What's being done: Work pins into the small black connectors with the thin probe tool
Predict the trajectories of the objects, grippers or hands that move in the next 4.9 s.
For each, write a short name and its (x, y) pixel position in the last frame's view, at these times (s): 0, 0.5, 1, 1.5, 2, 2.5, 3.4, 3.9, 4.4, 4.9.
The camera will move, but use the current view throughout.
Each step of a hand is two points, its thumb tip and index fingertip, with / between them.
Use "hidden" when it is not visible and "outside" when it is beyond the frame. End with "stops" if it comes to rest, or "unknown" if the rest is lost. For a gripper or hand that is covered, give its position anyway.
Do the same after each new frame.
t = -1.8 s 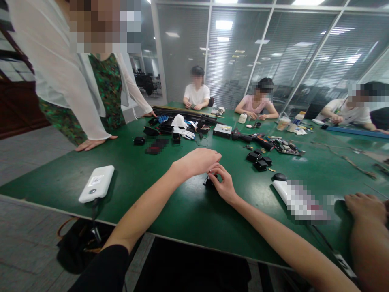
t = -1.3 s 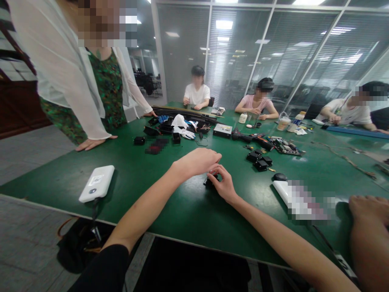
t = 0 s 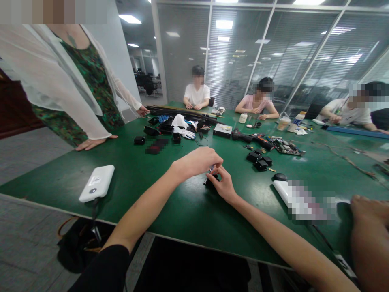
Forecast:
thin purple-handled probe tool: (211, 170) (211, 169) (211, 170) (211, 171) hidden hidden (212, 168) (213, 166) (212, 166) (219, 170)
left hand: (213, 166)/(215, 170) (214, 163)/(214, 164) (217, 164)/(212, 162) (217, 165)/(215, 163) (218, 165)/(216, 164) (221, 165)/(217, 164) (209, 182)/(206, 182) stops

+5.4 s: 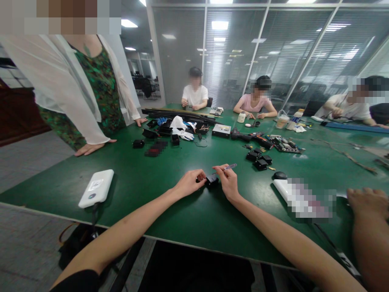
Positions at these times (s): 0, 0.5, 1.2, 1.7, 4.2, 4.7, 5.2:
thin purple-handled probe tool: (227, 168) (227, 168) (226, 168) (227, 169) (215, 168) (213, 168) (215, 165)
left hand: (206, 181)/(206, 180) (205, 177)/(206, 176) (200, 175)/(205, 177) (204, 177)/(208, 174) unknown
right hand: (218, 168)/(213, 169) (220, 165)/(213, 168) (219, 166)/(212, 169) (219, 166)/(213, 168) (210, 174)/(207, 174) (211, 175)/(209, 175) (214, 173)/(208, 173)

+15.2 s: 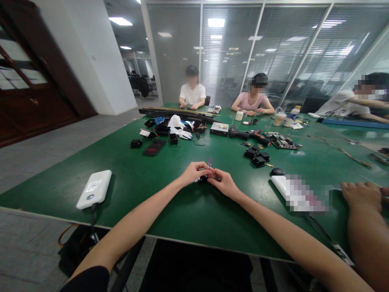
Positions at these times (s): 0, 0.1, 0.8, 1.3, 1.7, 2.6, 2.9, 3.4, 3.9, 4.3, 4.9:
thin purple-handled probe tool: (210, 166) (210, 166) (209, 166) (210, 165) (210, 165) (209, 166) (201, 165) (196, 169) stops

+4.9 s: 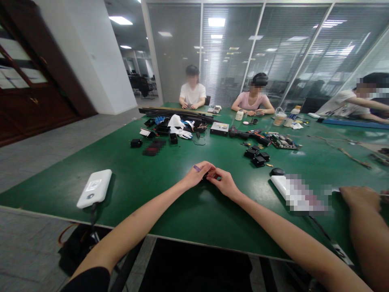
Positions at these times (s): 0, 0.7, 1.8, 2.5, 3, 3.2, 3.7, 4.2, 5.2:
thin purple-handled probe tool: (199, 170) (203, 163) (207, 163) (209, 166) stops
left hand: (211, 165)/(215, 170) (210, 170)/(211, 169) (211, 171)/(212, 170) (214, 174)/(211, 171) (212, 169)/(211, 170) stops

